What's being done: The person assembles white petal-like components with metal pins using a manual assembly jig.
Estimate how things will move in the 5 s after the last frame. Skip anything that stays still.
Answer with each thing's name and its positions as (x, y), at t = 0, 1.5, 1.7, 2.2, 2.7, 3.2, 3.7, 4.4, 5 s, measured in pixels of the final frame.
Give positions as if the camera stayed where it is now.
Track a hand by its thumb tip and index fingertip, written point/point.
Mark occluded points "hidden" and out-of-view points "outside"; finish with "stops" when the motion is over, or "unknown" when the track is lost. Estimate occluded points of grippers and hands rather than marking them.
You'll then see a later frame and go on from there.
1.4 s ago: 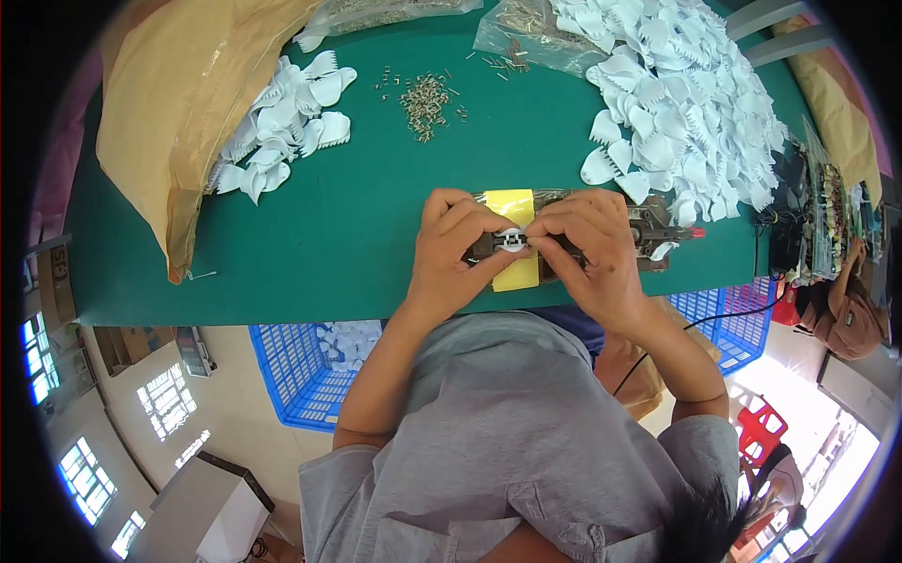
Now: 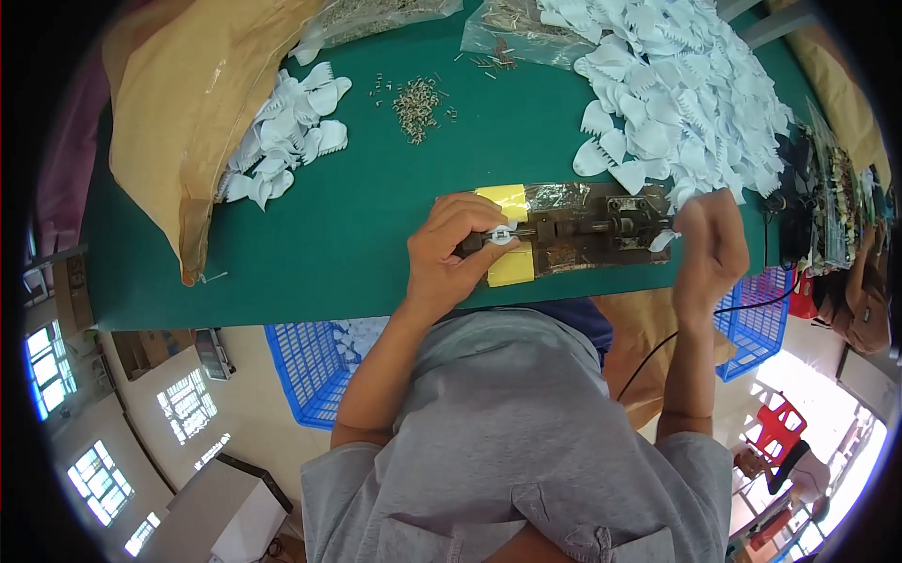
white petal-shaped clip half: hidden (290, 123) (453, 244) (515, 248) stops
left hand: (513, 245)/(502, 229) (313, 136)/(311, 113) (434, 246)/(440, 225) (505, 283)/(517, 253) (495, 259)/(508, 242) (495, 254)/(498, 234) (494, 252)/(493, 234) (503, 250)/(497, 234) (510, 251)/(502, 236)
right hand: (714, 198)/(699, 208) (615, 127)/(606, 130) (539, 76)/(538, 70) (512, 54)/(518, 47) (543, 115)/(533, 112) (532, 238)/(529, 230) (532, 240)/(534, 232) (526, 191)/(521, 170) (472, 121)/(475, 114)

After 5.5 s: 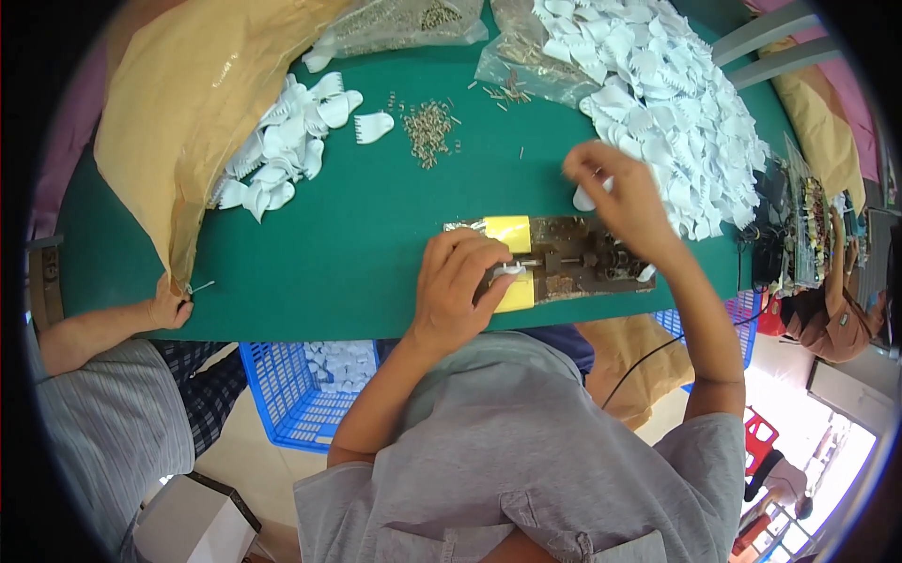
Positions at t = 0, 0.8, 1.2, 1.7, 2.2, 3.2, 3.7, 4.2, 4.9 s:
white petal-shaped clip half: (586, 197) (588, 200) (511, 227) (506, 253) (506, 256) (518, 258) (518, 257) (517, 255) (510, 259)
left hand: (506, 276)/(504, 258) (507, 278)/(506, 265) (511, 276)/(505, 254) (507, 275)/(497, 225) (508, 280)/(498, 229) (514, 279)/(507, 255) stops
right hand: (573, 170)/(573, 168) (601, 211)/(579, 192) (533, 230)/(508, 208) (526, 258)/(520, 249) (525, 256)/(518, 252) (478, 208)/(474, 199) (513, 168)/(505, 159) (513, 200)/(512, 190) (529, 263)/(529, 255)

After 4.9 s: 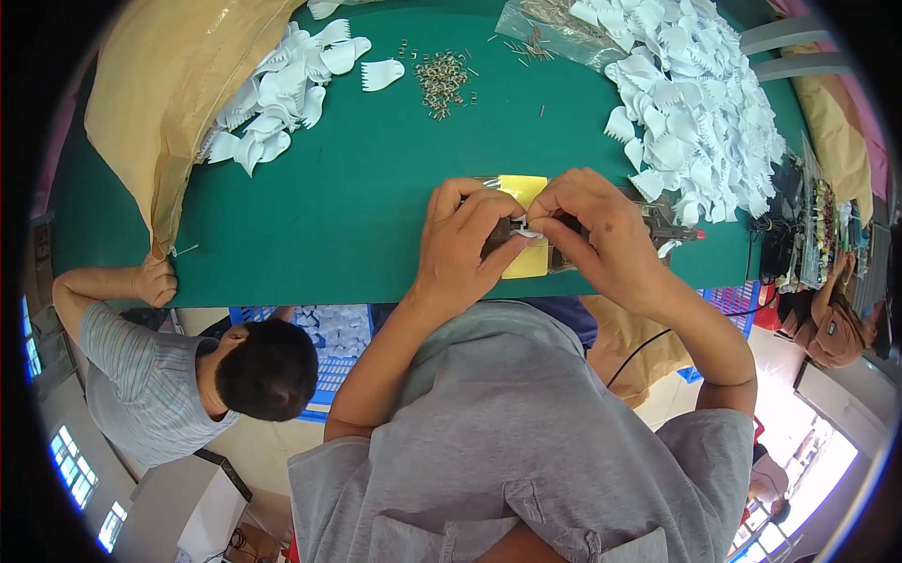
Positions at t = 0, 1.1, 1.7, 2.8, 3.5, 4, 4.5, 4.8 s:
red-tipped jig lever: (698, 235) (700, 234) (739, 247) (699, 235) stops
white petal-shaped clip half: (382, 75) (382, 75) (382, 75) (378, 71) (517, 249) (529, 245) (526, 237) (524, 236)
white petal-shaped clip half: (619, 124) (619, 124) (619, 124) (619, 124) (607, 154) (512, 202) (516, 218) (515, 218)
left hand: (525, 242)/(515, 214) (528, 235)/(523, 217) (527, 233)/(520, 220) (382, 84)/(376, 57) (508, 256)/(520, 243) (514, 255)/(530, 242) (507, 242)/(515, 181) (508, 242)/(507, 164)
right hand: (542, 225)/(543, 217) (696, 225)/(695, 197) (750, 222)/(725, 232) (730, 204)/(722, 199) (618, 149)/(607, 138) (526, 202)/(517, 186) (534, 224)/(528, 207) (529, 219)/(524, 210)

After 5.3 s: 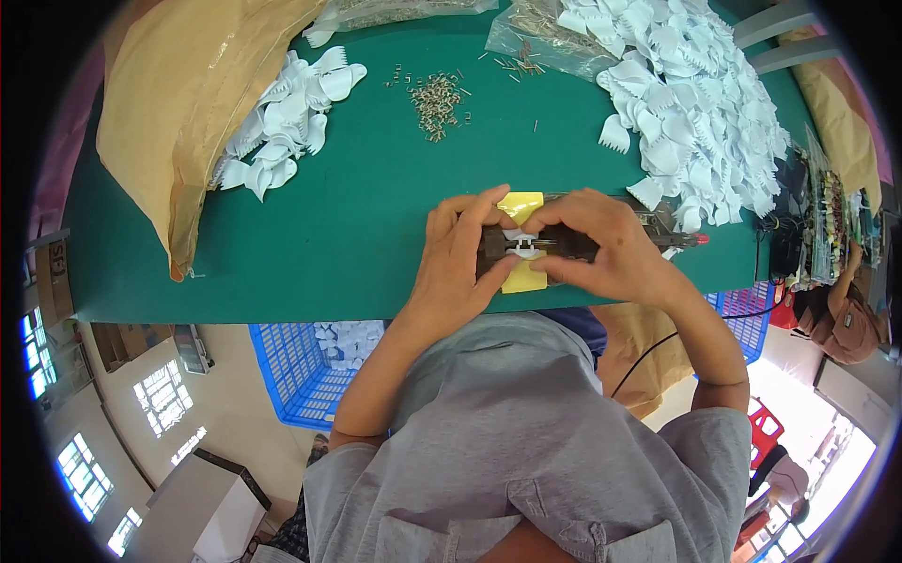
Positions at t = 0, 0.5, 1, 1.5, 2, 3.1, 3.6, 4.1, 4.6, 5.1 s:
thin metal pin: (536, 127) (536, 127) (538, 127) (541, 236) (540, 239) hidden hidden hidden hidden hidden
left hand: (510, 261)/(505, 188) (517, 258)/(516, 226) (522, 257)/(515, 234) (520, 255)/(513, 230) (523, 255)/(515, 228) stops
right hand: (542, 255)/(540, 239) (540, 253)/(549, 245) (549, 124)/(543, 116) (560, 238)/(564, 230) (563, 229)/(563, 221) (540, 231)/(542, 227) (538, 238)/(544, 234) (534, 239)/(543, 233) (535, 240)/(541, 232) (546, 232)/(541, 218)

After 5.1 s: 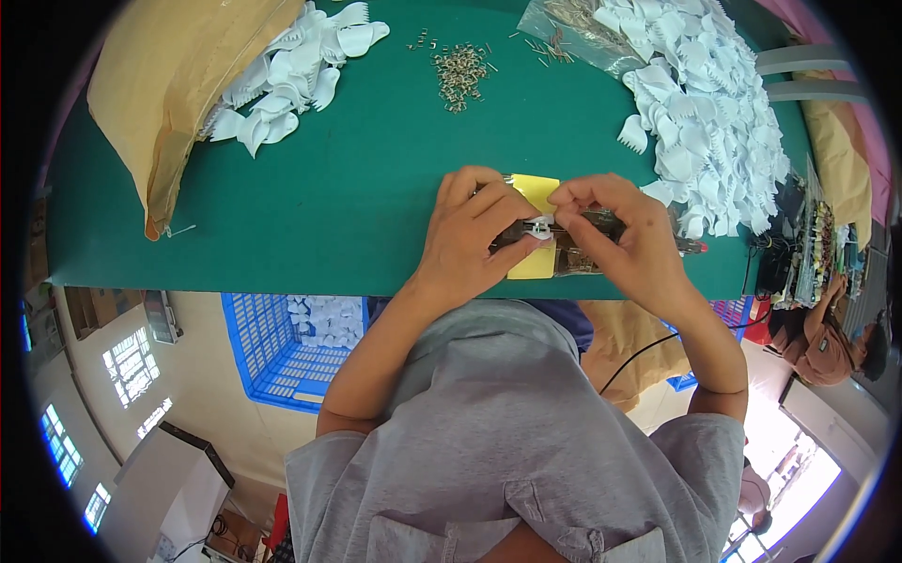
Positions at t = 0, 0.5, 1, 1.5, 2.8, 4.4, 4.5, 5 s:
red-tipped jig lever: (700, 248) (700, 248) (700, 248) (695, 241) (733, 256) hidden hidden (701, 249)
white petal-shaped clip half: (540, 234) (537, 236) (540, 237) (529, 234) (373, 292) hidden hidden hidden
white petal-shaped clip half: (541, 220) (534, 222) (536, 222) (530, 222) (371, 278) hidden hidden hidden
white petal-shaped clip half: (362, 38) (362, 38) (362, 38) (362, 38) (362, 38) (504, 149) (504, 149) (529, 151)
white petal-shaped clip half: (633, 134) (633, 134) (633, 134) (633, 134) (633, 134) (622, 124) (622, 124) (620, 168)
left hand: (535, 246)/(529, 219) (534, 244)/(527, 218) (536, 243)/(526, 218) (531, 243)/(525, 222) (390, 294)/(368, 259) (471, 159)/(484, 137) (471, 161)/(482, 140) (487, 166)/(506, 162)
right hand: (562, 221)/(559, 207) (543, 229)/(555, 219) (554, 223)/(558, 219) (689, 253)/(694, 230) (760, 221)/(744, 234) (618, 128)/(626, 117) (623, 131)/(628, 118) (625, 172)/(616, 139)

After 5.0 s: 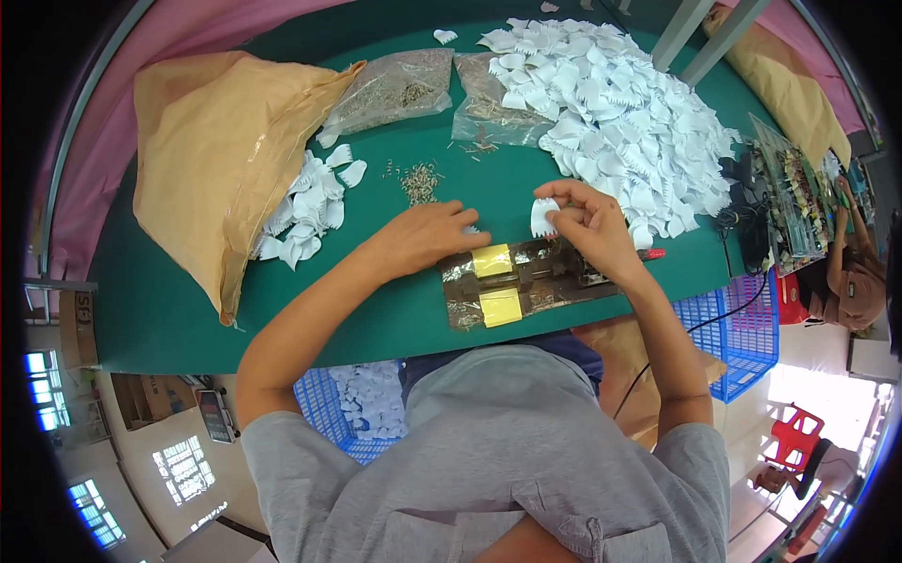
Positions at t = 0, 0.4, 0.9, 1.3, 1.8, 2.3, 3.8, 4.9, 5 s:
red-tipped jig lever: (653, 253) (653, 253) (653, 253) (653, 253) (653, 253) (653, 253) (653, 253) (634, 253) (640, 247)
white petal-shaped clip half: (471, 229) (467, 230) (502, 297) (491, 282) (489, 282) (479, 280) (482, 281) stops
white petal-shaped clip half: (544, 217) (549, 230) (492, 267) (488, 277) (495, 280) (496, 278) (503, 277) (496, 278) (495, 279)
left hand: (458, 249)/(470, 242) (448, 243)/(445, 231) (496, 318)/(501, 307) (483, 298)/(470, 255) (484, 304)/(492, 276) (493, 301)/(487, 275) (500, 298)/(492, 275) (500, 296)/(486, 279) (499, 297)/(485, 279)
right hand: (551, 218)/(537, 196) (553, 221)/(552, 209) (500, 271)/(493, 260) (506, 283)/(500, 273) (508, 301)/(512, 293) (506, 299)/(499, 279) (508, 242)/(503, 239) (625, 255)/(619, 239) (550, 226)/(541, 217)

